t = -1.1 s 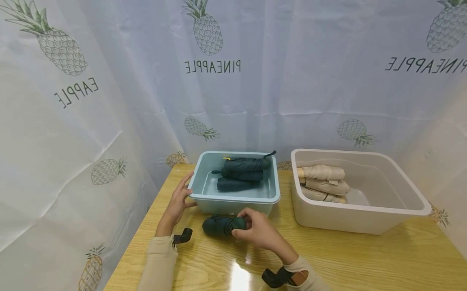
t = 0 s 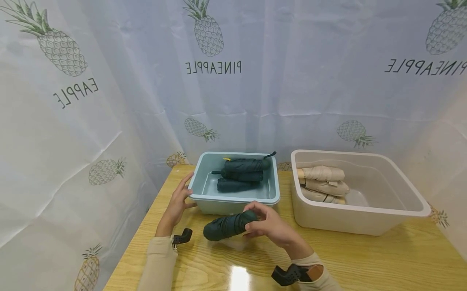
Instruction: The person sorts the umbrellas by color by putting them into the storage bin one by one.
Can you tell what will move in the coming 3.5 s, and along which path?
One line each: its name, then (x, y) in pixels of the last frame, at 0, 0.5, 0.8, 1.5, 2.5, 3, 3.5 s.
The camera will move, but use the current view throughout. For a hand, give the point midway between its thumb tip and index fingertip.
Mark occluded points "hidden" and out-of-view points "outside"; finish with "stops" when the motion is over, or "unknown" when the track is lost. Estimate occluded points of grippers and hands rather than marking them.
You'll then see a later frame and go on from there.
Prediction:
dark green folded umbrella: (230, 226) (232, 219) (235, 214) (242, 194) (233, 181) (230, 184) (234, 186)
right hand: (244, 224) (251, 218) (256, 214) (262, 192) (239, 174) (234, 176) (241, 177)

